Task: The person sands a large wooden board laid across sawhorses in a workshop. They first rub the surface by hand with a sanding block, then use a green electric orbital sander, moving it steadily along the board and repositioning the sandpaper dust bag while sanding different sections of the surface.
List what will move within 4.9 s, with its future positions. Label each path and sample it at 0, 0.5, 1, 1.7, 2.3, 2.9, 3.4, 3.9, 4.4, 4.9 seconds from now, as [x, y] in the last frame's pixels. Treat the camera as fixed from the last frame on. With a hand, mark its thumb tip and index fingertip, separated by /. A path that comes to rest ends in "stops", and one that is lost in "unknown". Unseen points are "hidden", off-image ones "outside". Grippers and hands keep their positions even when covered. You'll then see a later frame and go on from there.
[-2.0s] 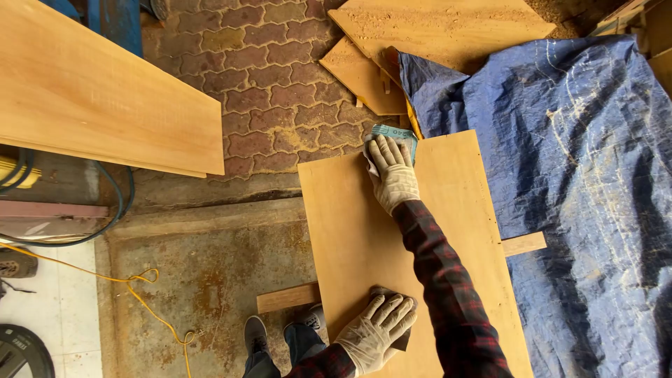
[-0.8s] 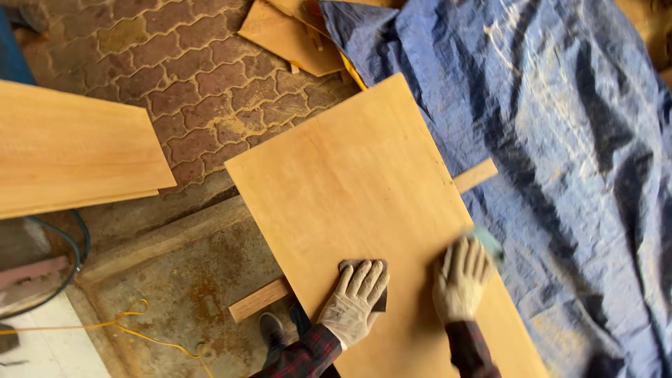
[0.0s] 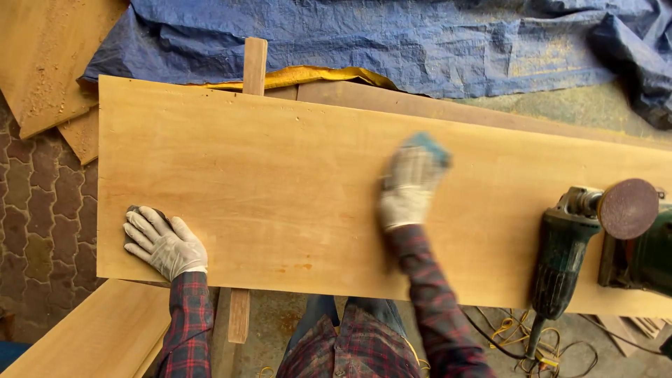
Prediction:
blue-edged sandpaper sheet: [423, 153] [499, 187] [426, 139] [370, 212] [261, 249] [507, 268] [469, 263] [419, 303] [338, 236] [384, 318]
dark folded sandpaper piece: [147, 227] [148, 227] [145, 229] [141, 234] [148, 231] [401, 273] [146, 244] [387, 325] [327, 260] hidden
angle grinder with round sanding disc: [568, 245] [568, 245] [568, 245] [568, 245] [568, 245] [568, 245] [568, 245] [568, 245] [458, 245] [485, 365]
left hand: [175, 216]/[141, 207] [178, 216]/[143, 205] [178, 221]/[143, 207] [179, 226]/[141, 214] [184, 223]/[147, 209] [409, 300]/[417, 264] [179, 239]/[154, 219] [390, 297]/[405, 296] [335, 242]/[336, 232] [390, 297]/[407, 295]
right hand: [389, 177]/[403, 150] [449, 188]/[470, 169] [394, 161]/[406, 135] [354, 241]/[351, 218] [269, 289]/[246, 265] [472, 274]/[496, 257] [444, 272]/[455, 254] [392, 334]/[410, 313] [410, 272]/[463, 253] outside/[461, 354]

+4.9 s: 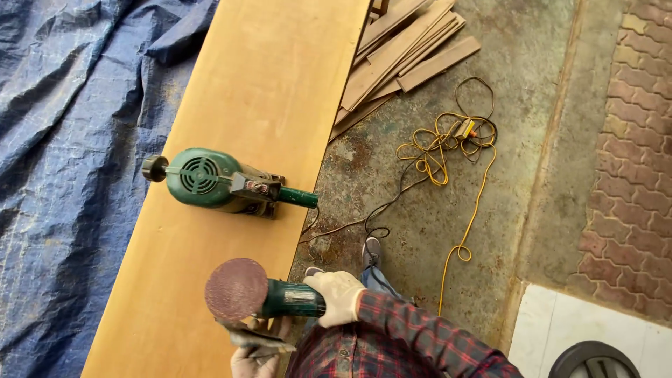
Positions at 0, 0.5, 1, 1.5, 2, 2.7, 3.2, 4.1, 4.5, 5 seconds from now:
blue-edged sandpaper sheet: [262, 340] [407, 251] [453, 144] [407, 143] [383, 135] [393, 99] [408, 167] [285, 11] [285, 41] [281, 41]
angle grinder with round sanding disc: [275, 297] [455, 211] [492, 136] [441, 87] [401, 89] [398, 84] [470, 34] stops
green electric orbital sander: [212, 181] [212, 181] [212, 181] [212, 181] [212, 181] [212, 181] [212, 181] [354, 75] [331, 107] [358, 85]
left hand: [244, 328]/[257, 307] [398, 242]/[404, 236] [443, 142]/[446, 141] [400, 145]/[401, 145] [378, 137]/[380, 137] [389, 103]/[389, 103] [403, 171]/[403, 170] [275, 38]/[270, 27] [276, 60]/[269, 53] [284, 59]/[284, 57]
right hand: [322, 318]/[310, 287] [465, 258]/[447, 231] [490, 173]/[484, 168] [438, 114]/[438, 113] [397, 115]/[404, 110] [391, 111]/[405, 98] [456, 163]/[460, 163] [404, 95]/[388, 93] [381, 129]/[375, 120] [414, 108]/[410, 89]

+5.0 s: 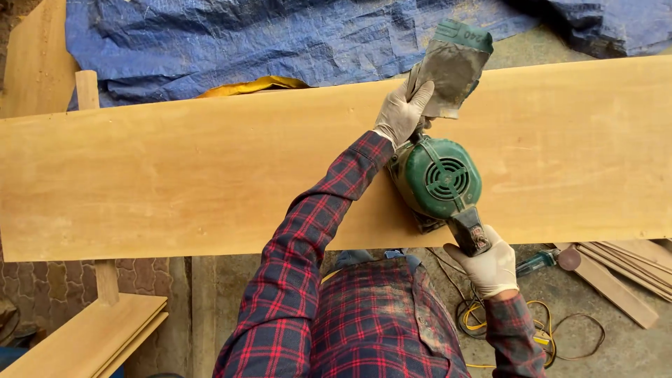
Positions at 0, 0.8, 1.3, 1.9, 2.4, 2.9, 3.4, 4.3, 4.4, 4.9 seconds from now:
blue-edged sandpaper sheet: [454, 69] [415, 86] [373, 96] [280, 124] [202, 167] [175, 190] [198, 186] [394, 173] [427, 175] [457, 186]
green electric orbital sander: [438, 181] [424, 181] [413, 167] [358, 172] [302, 189] [280, 205] [296, 198] [465, 192] [490, 194] [505, 200]
left hand: [433, 84]/[438, 81] [399, 111]/[394, 97] [360, 122]/[353, 106] [276, 149]/[278, 144] [202, 184]/[217, 188] [177, 207]/[193, 210] [194, 200]/[209, 201] [398, 200]/[402, 211] [429, 204]/[432, 215] [455, 217]/[452, 209]
right hand: [446, 246]/[468, 231] [447, 253]/[463, 230] [448, 222]/[476, 200] [395, 227]/[418, 203] [335, 248]/[354, 222] [315, 264]/[332, 237] [335, 260]/[354, 233] [527, 247]/[550, 221] [549, 245]/[570, 215] [564, 247]/[581, 223]

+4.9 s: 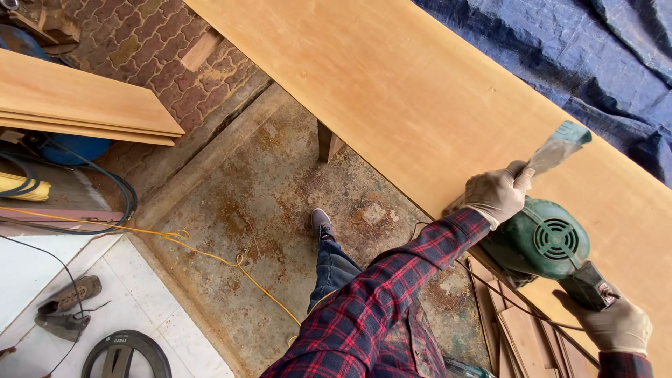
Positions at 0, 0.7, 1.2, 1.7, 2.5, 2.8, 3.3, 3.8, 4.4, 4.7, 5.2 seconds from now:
blue-edged sandpaper sheet: [554, 150] [473, 105] [434, 66] [374, 25] outside outside outside outside [424, 16] [413, 4] outside
green electric orbital sander: [541, 240] [468, 195] [436, 151] [378, 108] [308, 59] [297, 57] [316, 49] [386, 72] [417, 103] [405, 88] [355, 42]
left hand: [531, 170]/[527, 172] [454, 124]/[452, 130] [419, 80]/[418, 85] [361, 42]/[357, 62] outside/[295, 6] outside/[283, 15] outside/[300, 6] [379, 4]/[374, 20] [406, 31]/[410, 37] [397, 18]/[392, 37] outside
right hand: [559, 297]/[586, 296] [489, 251]/[521, 244] [458, 204]/[488, 196] [394, 158]/[425, 150] [325, 106]/[352, 106] [314, 105]/[340, 106] [337, 95]/[362, 93] [397, 123]/[426, 122] [426, 158]/[455, 157] [416, 140]/[445, 136] [372, 91]/[398, 91]

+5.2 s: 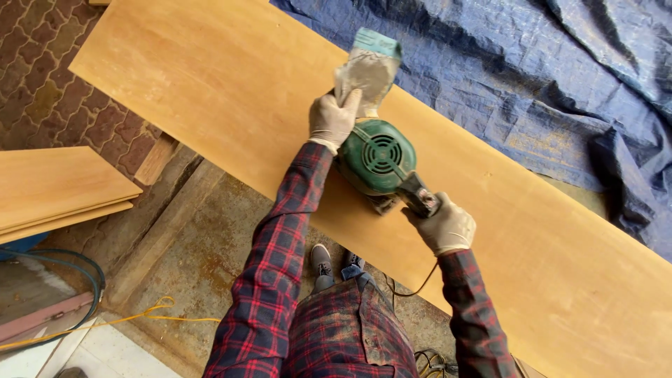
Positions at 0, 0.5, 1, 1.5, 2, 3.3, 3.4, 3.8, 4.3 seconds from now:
blue-edged sandpaper sheet: [371, 69] [369, 51] [477, 70] [578, 108] [590, 115] outside outside outside outside
green electric orbital sander: [376, 158] [386, 137] [472, 160] [551, 193] [562, 200] [380, 75] [368, 62] [310, 28] [289, 15]
left hand: [360, 90]/[350, 101] [360, 71]/[353, 90] [461, 90]/[445, 109] [557, 125]/[549, 124] [565, 131]/[558, 133] outside/[360, 16] outside/[345, 12] outside outside
right hand: [404, 210]/[431, 205] [423, 187]/[447, 175] [490, 213]/[519, 204] [554, 246]/[584, 250] [567, 251]/[595, 250] [401, 129]/[432, 119] [387, 118]/[419, 106] [331, 85]/[362, 74] [311, 75]/[341, 68]

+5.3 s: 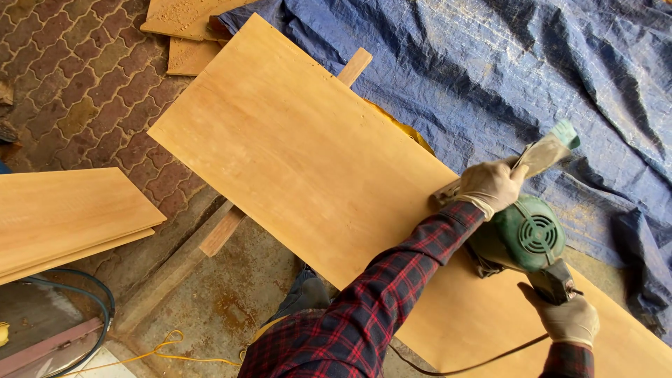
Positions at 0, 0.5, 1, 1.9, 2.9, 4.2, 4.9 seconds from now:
blue-edged sandpaper sheet: [547, 150] [584, 198] [571, 195] [411, 66] [313, 9] [435, 131] [463, 161]
green electric orbital sander: [522, 235] [556, 274] [542, 268] [403, 153] [329, 104] [442, 217] [459, 236]
left hand: [526, 165]/[516, 170] [560, 213]/[553, 211] [545, 207]/[540, 205] [393, 84]/[394, 85] [301, 28]/[307, 44] [417, 153]/[419, 158] [443, 177]/[443, 177]
right hand: [522, 289]/[549, 294] [559, 318]/[583, 326] [544, 312]/[565, 310] [415, 209]/[450, 204] [354, 160]/[384, 155] [462, 265]/[491, 266] [471, 286]/[488, 268]

